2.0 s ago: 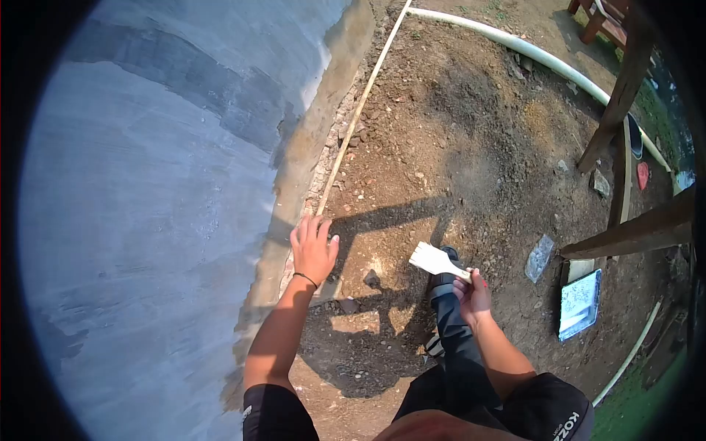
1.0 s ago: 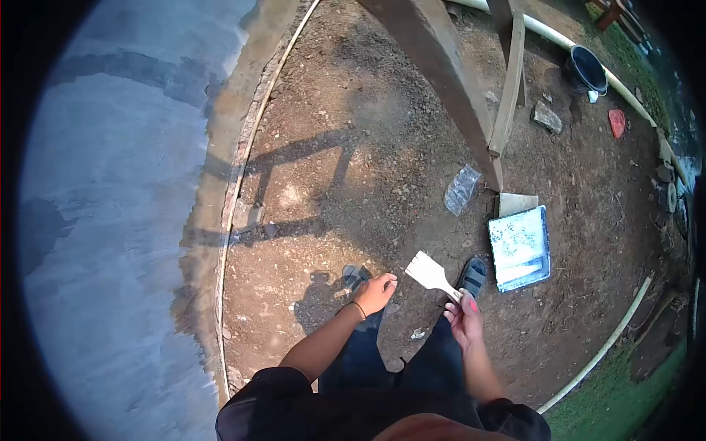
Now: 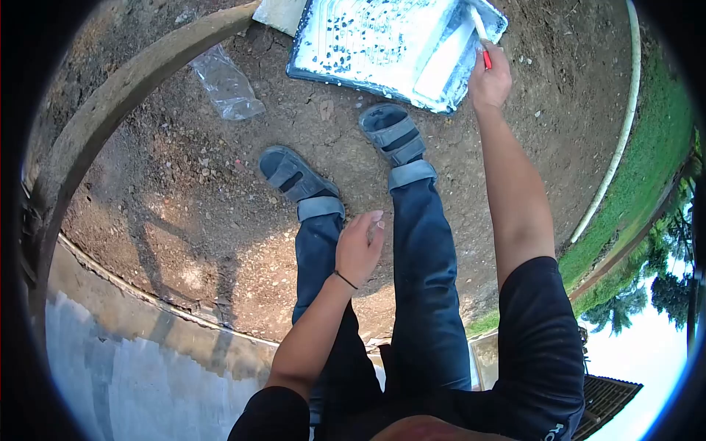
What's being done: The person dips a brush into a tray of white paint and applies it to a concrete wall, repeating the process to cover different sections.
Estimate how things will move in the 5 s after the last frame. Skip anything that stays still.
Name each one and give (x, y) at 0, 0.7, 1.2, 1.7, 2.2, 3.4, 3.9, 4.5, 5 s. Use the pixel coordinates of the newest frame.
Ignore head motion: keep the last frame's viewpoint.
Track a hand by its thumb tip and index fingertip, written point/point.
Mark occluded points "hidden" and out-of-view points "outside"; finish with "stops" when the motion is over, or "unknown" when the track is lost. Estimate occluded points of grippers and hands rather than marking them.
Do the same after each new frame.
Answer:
paintbrush with red-tipped handle: (481, 33) (449, 91) (482, 98) (503, 58) (499, 62) (234, 302) (174, 381) (144, 363) (84, 324)
left hand: (380, 225)/(379, 214) (404, 225)/(401, 214) (400, 226)/(398, 215) (387, 221)/(389, 210) (395, 215)/(396, 208) (268, 402)/(265, 386) (286, 365)/(287, 358) (232, 377)/(233, 369) (153, 381)/(152, 375)
right hand: (482, 50)/(486, 41) (450, 103)/(454, 93) (493, 117)/(500, 110) (547, 95)/(530, 82) (545, 78)/(529, 64) (271, 341)/(267, 300) (169, 395)/(172, 387) (134, 367)/(137, 363) (75, 327)/(77, 320)

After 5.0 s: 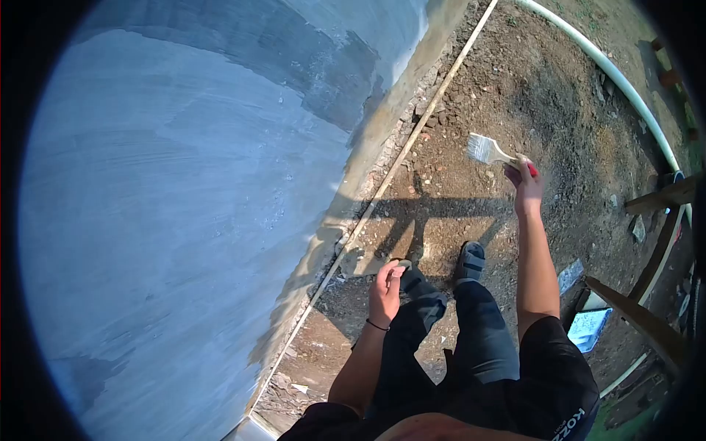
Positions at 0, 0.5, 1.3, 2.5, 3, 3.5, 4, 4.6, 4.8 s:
paintbrush with red-tipped handle: (499, 154) (386, 175) (379, 179) (378, 154) (384, 147) (392, 132) (403, 122) (423, 110) (408, 100)
left hand: (397, 272)/(397, 263) (363, 194)/(364, 187) (338, 203)/(342, 188) (353, 202)/(358, 188) (352, 187)/(356, 174) (363, 145)/(365, 134) (353, 142)/(361, 131) (357, 150)/(364, 139) (357, 150)/(362, 140)
right hand: (526, 157)/(517, 155) (406, 184)/(402, 181) (388, 194)/(390, 190) (380, 164)/(383, 163) (388, 158)/(392, 156) (397, 141)/(401, 137) (414, 132)/(415, 130) (432, 122)/(432, 122) (413, 107)/(415, 105)

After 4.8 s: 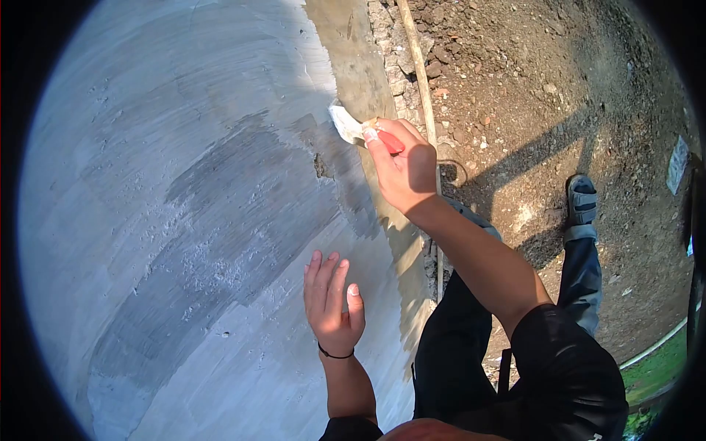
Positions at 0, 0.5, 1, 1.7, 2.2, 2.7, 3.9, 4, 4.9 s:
paintbrush with red-tipped handle: (357, 131) (355, 102) (389, 106) (419, 121) (390, 108) (407, 202) (399, 207) (378, 211) (365, 158)
left hand: (349, 283)/(344, 263) (350, 286)/(346, 264) (346, 291)/(341, 271) (357, 326)/(357, 308) (379, 327)/(375, 313) (398, 326)/(392, 310) (396, 333)/(393, 316) (395, 332)/(392, 315) (318, 338)/(313, 320)
right hand: (373, 137)/(374, 126) (375, 99)/(375, 97) (414, 108)/(412, 100) (467, 131)/(455, 124) (429, 110)/(417, 104) (441, 202)/(431, 198) (415, 220)/(417, 212) (399, 222)/(399, 213) (382, 165)/(383, 154)

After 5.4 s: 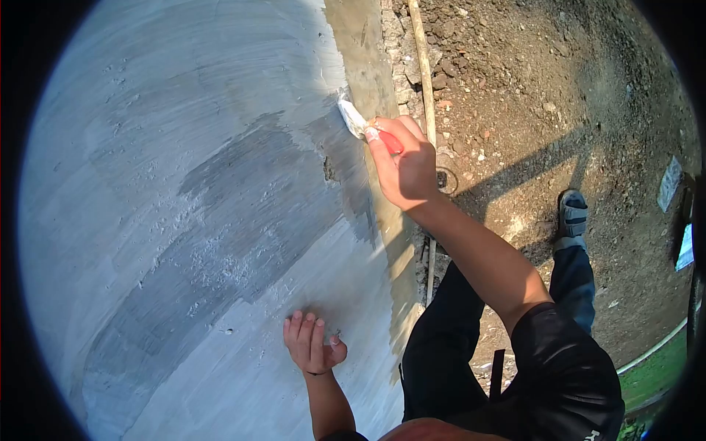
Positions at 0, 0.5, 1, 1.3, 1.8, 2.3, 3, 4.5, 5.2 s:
paintbrush with red-tipped handle: (361, 127) (387, 237) (385, 228) (404, 274) (395, 287) (402, 285) (386, 284) hidden hidden
left hand: (328, 335)/(317, 318) (352, 341)/(349, 326) (373, 355)/(371, 343) (374, 357)/(373, 346) (367, 353)/(367, 340) (376, 355)/(375, 343) (378, 357)/(378, 345) outside outside
right hand: (377, 135)/(381, 124) (398, 262)/(398, 250) (396, 246)/(398, 236) (418, 299)/(422, 290) (407, 306)/(408, 298) (413, 305)/(415, 298) (394, 302)/(393, 294) unknown

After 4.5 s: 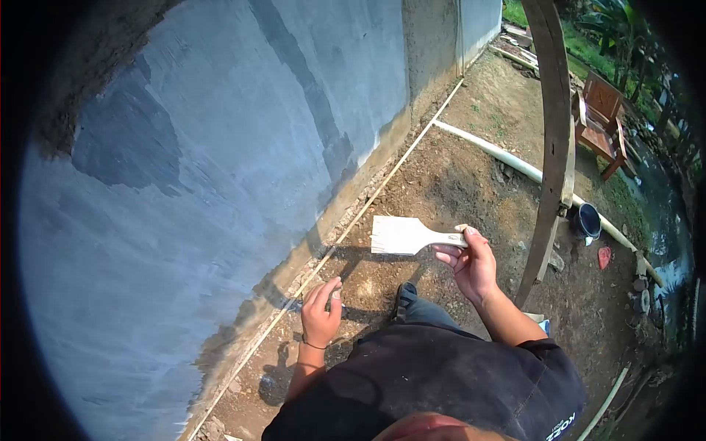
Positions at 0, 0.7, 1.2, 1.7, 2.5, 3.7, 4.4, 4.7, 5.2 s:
paintbrush with red-tipped handle: (425, 237) (580, 392) (615, 403) outside (663, 318) (650, 313) (580, 357) (542, 362) (519, 375)
left hand: (334, 293)/(335, 281) outside outside unknown
right hand: (470, 230)/(458, 229) (606, 383)/(598, 383) (632, 393)/(626, 396) (628, 426)/(620, 432) (673, 303)/(670, 308) (655, 289)/(654, 299) (583, 351)/(581, 349) (545, 360)/(541, 359) (525, 373)/(521, 374)

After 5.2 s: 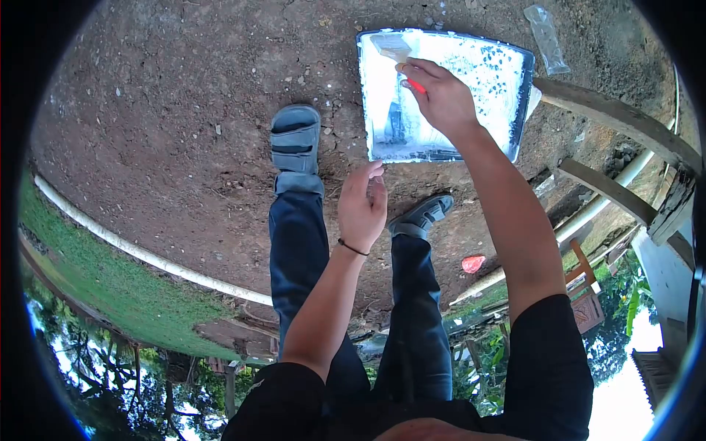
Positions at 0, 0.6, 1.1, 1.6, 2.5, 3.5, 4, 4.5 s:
paintbrush with red-tipped handle: (403, 63) (387, 112) (407, 151) (381, 128) (390, 56) (391, 137) (437, 112) (437, 116)
left hand: (379, 181)/(378, 165) (390, 180)/(389, 162) (400, 173)/(400, 158) (386, 172)/(387, 158) (389, 161)/(393, 149) (393, 174)/(395, 162) (403, 179)/(405, 169) unknown
right hand: (407, 86)/(402, 72) (395, 146)/(388, 132) (422, 180)/(414, 161) (392, 137)/(386, 125) (400, 75)/(397, 61) (404, 174)/(397, 157) (486, 125)/(468, 116) (466, 121)/(456, 116)

